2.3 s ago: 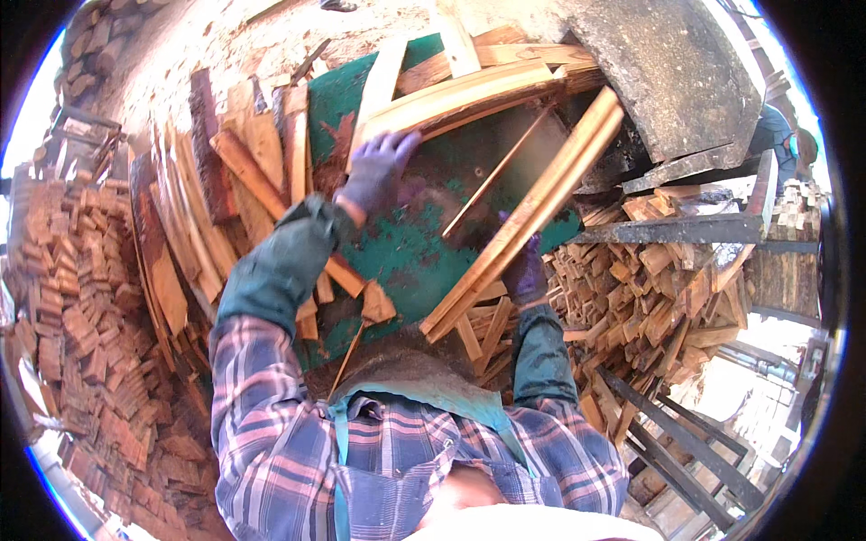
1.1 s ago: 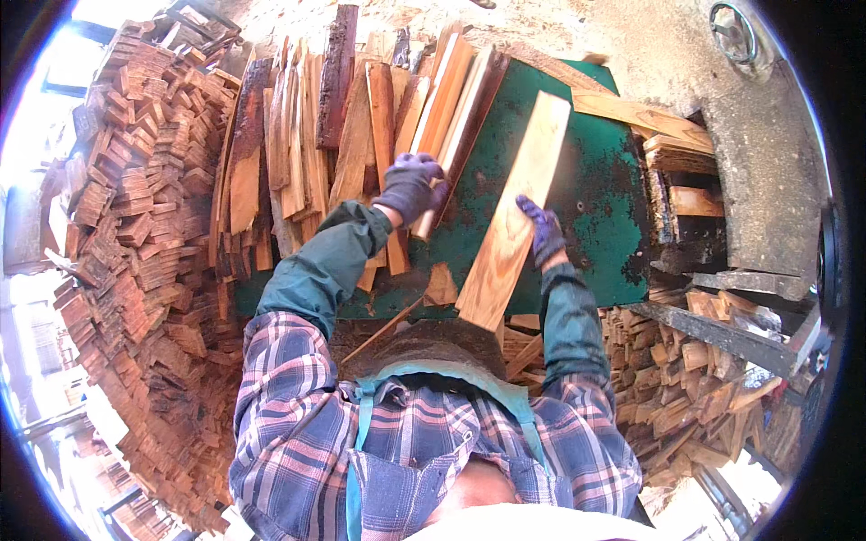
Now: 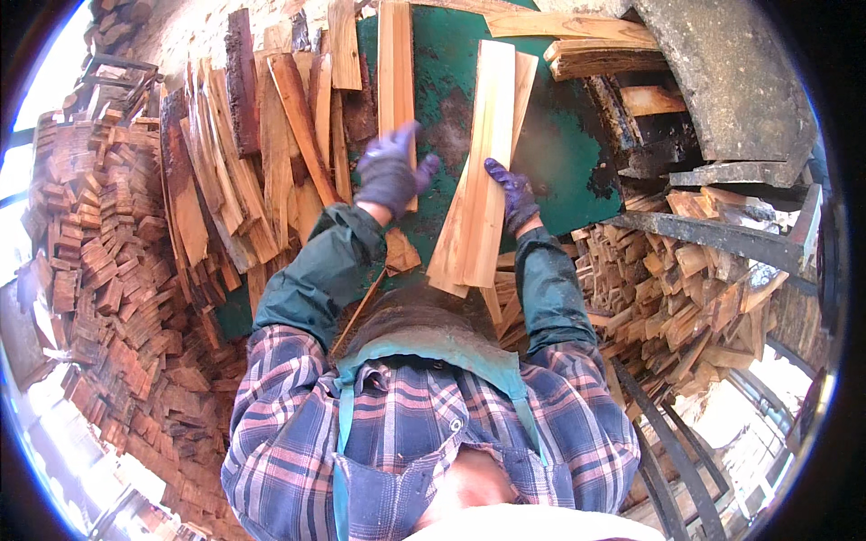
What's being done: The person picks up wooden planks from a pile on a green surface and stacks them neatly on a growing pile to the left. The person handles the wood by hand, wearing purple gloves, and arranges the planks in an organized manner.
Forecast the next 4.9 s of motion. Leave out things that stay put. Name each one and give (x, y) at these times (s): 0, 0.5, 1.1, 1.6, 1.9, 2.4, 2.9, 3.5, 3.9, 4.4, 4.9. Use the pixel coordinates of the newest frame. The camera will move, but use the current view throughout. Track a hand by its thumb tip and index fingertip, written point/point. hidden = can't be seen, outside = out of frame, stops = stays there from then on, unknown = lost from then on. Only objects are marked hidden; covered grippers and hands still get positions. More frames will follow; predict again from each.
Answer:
light wooden plank: (476, 183) (509, 155) (485, 167) (478, 168) (474, 169) (474, 169) (374, 173) (39, 294) (34, 332) hidden hidden
bark-edged plank: (396, 95) (406, 114) (421, 101) (493, 133) (757, 342) hidden hidden hidden hidden hidden hidden
light wooden plank: (489, 162) (490, 137) (466, 152) (458, 157) (454, 159) (454, 159) (360, 163) (45, 279) hidden hidden hidden
bundle of rough planks: (606, 58) (606, 58) (606, 58) (606, 58) (606, 58) (606, 58) (606, 58) (606, 58) (606, 58) (606, 58) (480, 63)
left hand: (432, 161)/(408, 125) (370, 138)/(361, 120) (443, 166)/(420, 123) (461, 212)/(473, 166) (520, 191)/(516, 142) (486, 191)/(451, 154) (376, 220)/(351, 162) (13, 298)/(15, 299) (20, 263)/(11, 265) (42, 235)/(27, 231) (403, 100)/(394, 69)
right hand: (490, 162)/(485, 168) (491, 171)/(527, 145) (464, 180)/(502, 163) (455, 250)/(457, 231) (688, 346)/(689, 332) (574, 242)/(549, 241) (407, 263)/(390, 242) (230, 254)/(227, 253) (253, 254)/(250, 254) (318, 279)/(313, 265) (495, 191)/(486, 187)

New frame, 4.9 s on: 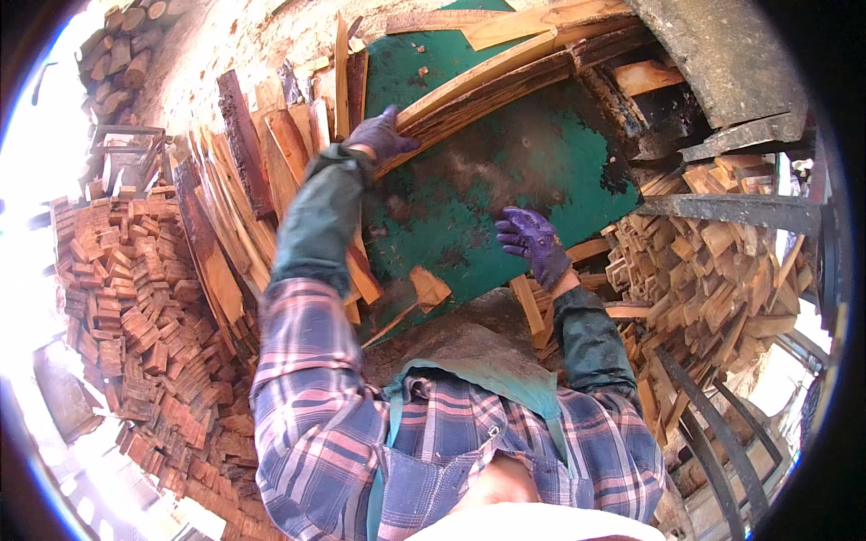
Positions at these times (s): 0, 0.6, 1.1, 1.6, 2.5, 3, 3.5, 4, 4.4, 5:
bundle of rough planks: (474, 92) (435, 211) (343, 203) (350, 169) hidden hidden hidden hidden hidden hidden
wide pale plank: hidden hidden (306, 221) (281, 212) (568, 184) (522, 170) stops
bark-covered slab: hidden (556, 45) (556, 45) (556, 45) (553, 43) (521, 111) (776, 273) hidden hidden hidden
narrow bark-edged plank: hidden hidden hidden hidden hidden hidden (570, 81) (525, 69) (516, 51) (488, 27)
left hand: (408, 140)/(393, 110) (423, 293)/(432, 259) (343, 290)/(341, 262) (324, 319)/(333, 284) (501, 79)/(480, 76) (432, 190)/(427, 179) (557, 188)/(562, 180) (470, 130)/(458, 95) (477, 93)/(478, 72) (509, 19)/(497, 0)
right hand: (515, 217)/(506, 212) (421, 220)/(421, 218) (319, 253)/(342, 214) (318, 182)/(317, 162) (565, 183)/(552, 182) (503, 245)/(487, 227) (767, 266)/(766, 255) (796, 225)/(798, 219) (615, 151)/(621, 139) (601, 150)/(608, 137)

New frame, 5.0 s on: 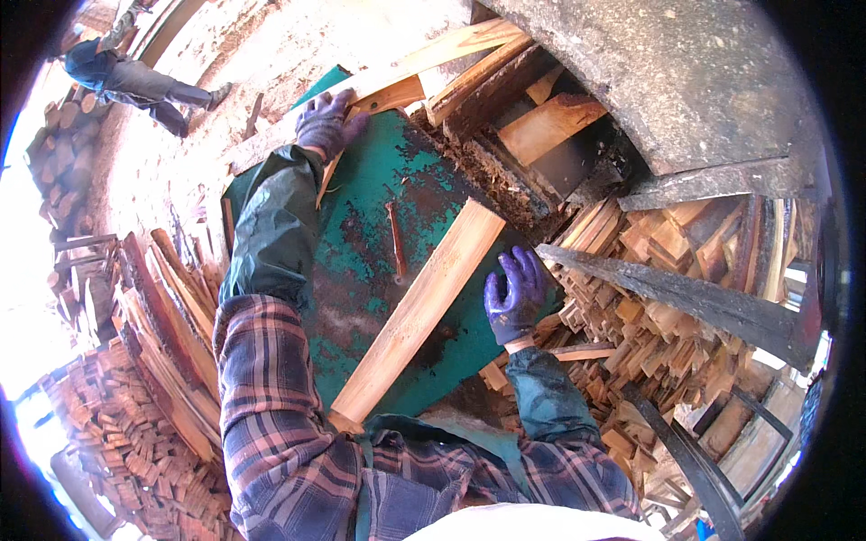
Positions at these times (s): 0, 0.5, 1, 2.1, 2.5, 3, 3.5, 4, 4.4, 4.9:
wide pale plank: (417, 311) (417, 311) (417, 311) (417, 311) (417, 311) (417, 311) (417, 311) (417, 311) (417, 311) (416, 285)
narrow bark-edged plank: (338, 142) hidden hidden (272, 266) (272, 266) (272, 266) hidden hidden hidden hidden
wide bark-edged plank: (480, 74) (466, 76) (450, 94) (406, 209) (315, 312) (318, 325) (274, 356) (207, 346) stops
thin bark strip: hidden hidden (489, 104) (510, 197) (567, 222) (512, 255) (368, 219) (270, 357) (307, 352) (499, 358)
narrow bark-edged plank: hidden hidden hidden hidden hidden hidden hidden (304, 297) (300, 336) (264, 252)
left hand: (363, 118)/(347, 92) (446, 119)/(444, 93) (417, 164)/(417, 144) (400, 261)/(390, 226) (325, 383)/(321, 352) (331, 396)/(327, 366) (303, 432)/(295, 396) (298, 427)/(273, 383) (308, 438)/(315, 417) (393, 366)/(374, 325)
right hand: (496, 275)/(503, 255) (490, 274)/(499, 260) (461, 109)/(453, 125) (482, 190)/(498, 170) (547, 203)/(556, 199) (497, 284)/(512, 241) (355, 243)/(372, 181) (264, 371)/(266, 347) (307, 385)/(320, 353) (462, 389)/(475, 375)

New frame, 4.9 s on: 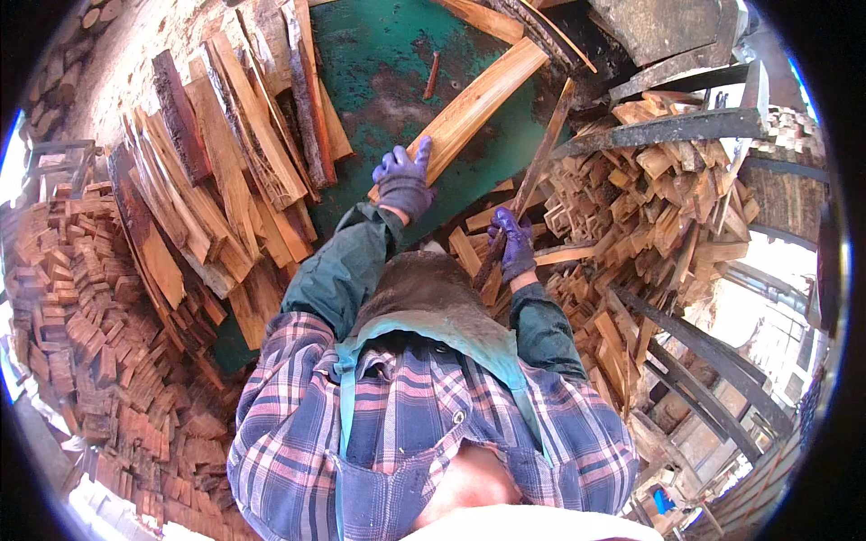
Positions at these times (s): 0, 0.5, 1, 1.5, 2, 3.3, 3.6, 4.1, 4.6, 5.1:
wide pale plank: (463, 115) (441, 164) (433, 162) (375, 171) (81, 447) hidden hidden hidden hidden hidden
thin bark strip: (530, 183) (513, 195) (707, 257) hidden hidden hidden hidden hidden hidden hidden
bunch of thin slats: hidden hidden hidden hidden hidden (143, 225) (136, 214) (115, 233) (110, 273) (110, 273)
knotty plank: hidden hidden hidden hidden hidden hidden hidden (155, 219) (143, 220) (131, 254)
left hand: (431, 186)/(427, 133) (400, 190)/(444, 200) (394, 212)/(407, 214) (365, 258)/(376, 222) (104, 465)/(86, 436) (170, 275)/(158, 263) (198, 224)/(162, 228) (153, 262)/(136, 265) (155, 307)/(168, 303) (219, 289)/(200, 271)
right hand: (498, 208)/(504, 207) (496, 219)/(487, 217) (682, 269)/(675, 258) (420, 153)/(389, 153) (113, 436)/(87, 416) (256, 230)/(259, 224) (256, 255)/(253, 247) (178, 234)/(186, 198) (164, 247)/(168, 194) (152, 260)/(155, 211)

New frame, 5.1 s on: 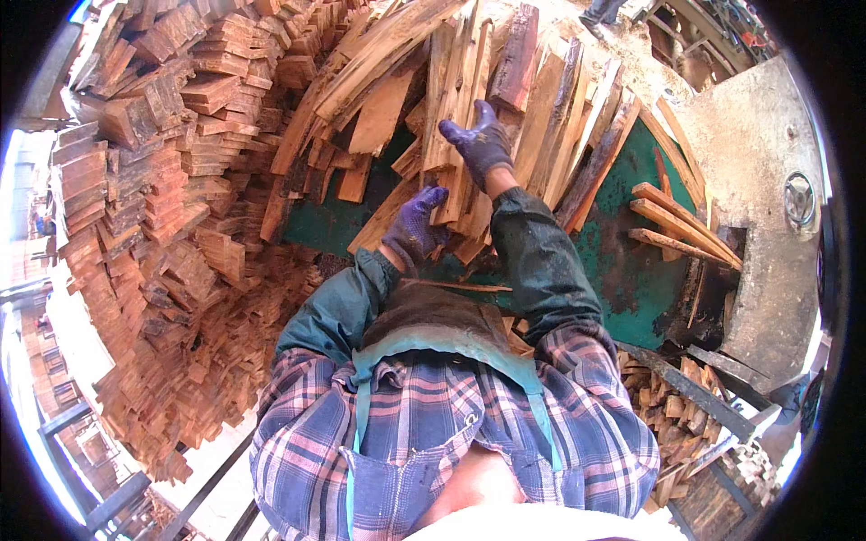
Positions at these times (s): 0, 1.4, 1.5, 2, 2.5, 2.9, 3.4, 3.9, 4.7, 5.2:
knotty plank: (457, 101) (505, 105) (505, 105) (505, 105) (505, 105) hidden hidden hidden hidden hidden
broad grained plank: (457, 176) (576, 208) (573, 206) (572, 180) (562, 152) (503, 79) (489, 73) (477, 154) (597, 249) (610, 456)
rough wooden slat: hidden (496, 164) (485, 156) (384, 122) (384, 122) hidden hidden hidden hidden hidden
orange-brown plank: (383, 219) (383, 219) (383, 219) (383, 219) (391, 222) (314, 206) (302, 205) (467, 117) (595, 201) (700, 442)
left hand: (451, 215)/(450, 182) (514, 225)/(482, 183) (492, 203)/(480, 179) (402, 219)/(376, 188) (390, 204)/(384, 184) (276, 231)/(270, 194) (242, 308)/(233, 269) (446, 189)/(446, 160) (531, 241)/(538, 242) (690, 437)/(694, 429)
right hand: (440, 122)/(479, 99) (552, 249)/(563, 233) (555, 241)/(565, 228) (558, 199)/(551, 196) (556, 172)/(544, 168) (471, 105)/(472, 82) (474, 88)/(461, 85) (471, 153)/(465, 137) (574, 270)/(563, 246) (607, 446)/(612, 440)

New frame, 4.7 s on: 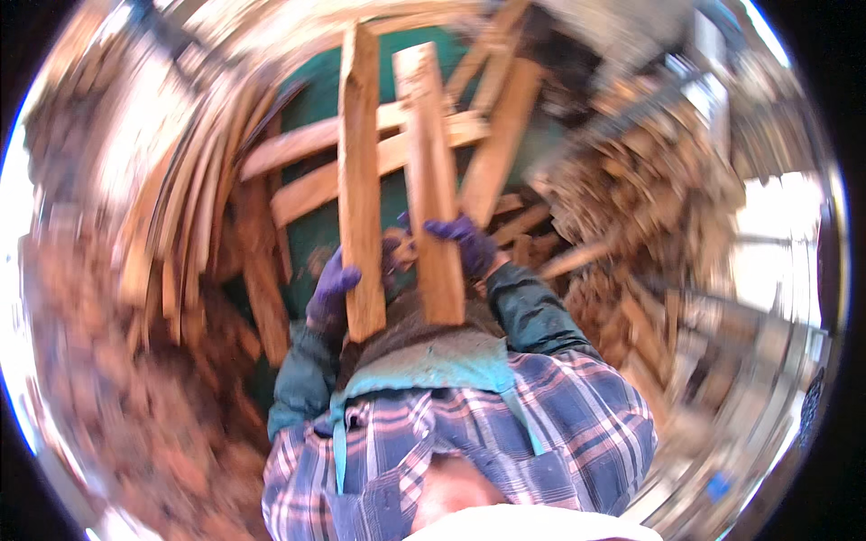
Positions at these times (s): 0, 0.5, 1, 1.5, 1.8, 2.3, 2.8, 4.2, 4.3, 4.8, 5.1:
broad grained plank: (430, 183) (680, 248) (687, 365) hidden hidden hidden hidden hidden hidden hidden hidden
orange-brown plank: (360, 183) (704, 144) hidden hidden hidden hidden hidden hidden hidden hidden hidden
short pale plank: (501, 142) (501, 142) (501, 142) (501, 142) (579, 208) (484, 194) (463, 162) (463, 162) (463, 162) (463, 162) (443, 222)
bark-edged plank: hidden hidden hidden (543, 92) (522, 128) (443, 243) (449, 251) (654, 160) (712, 203) hidden hidden
smooth wooden plank: hidden hidden hidden (552, 103) (535, 138) (456, 246) (463, 248) (609, 112) (598, 117) (460, 197) (443, 221)
left hand: (353, 275)/(381, 250) (696, 158)/(693, 144) (674, 177)/(672, 174) (558, 152)/(521, 128) (520, 162)/(517, 161) (461, 298)/(455, 284) (491, 314)/(471, 286) (621, 213)/(617, 192) (623, 178)/(612, 149) (464, 226)/(441, 194) (452, 226)/(435, 208)
right hand: (425, 227)/(407, 218) (654, 254)/(654, 242) (703, 366)/(695, 352) (549, 232)/(551, 223) (586, 254)/(578, 249) (508, 259)/(509, 240) (469, 286)/(469, 258) (601, 245)/(650, 227) (680, 224)/(696, 211) (713, 181)/(719, 173) (539, 184)/(537, 166)

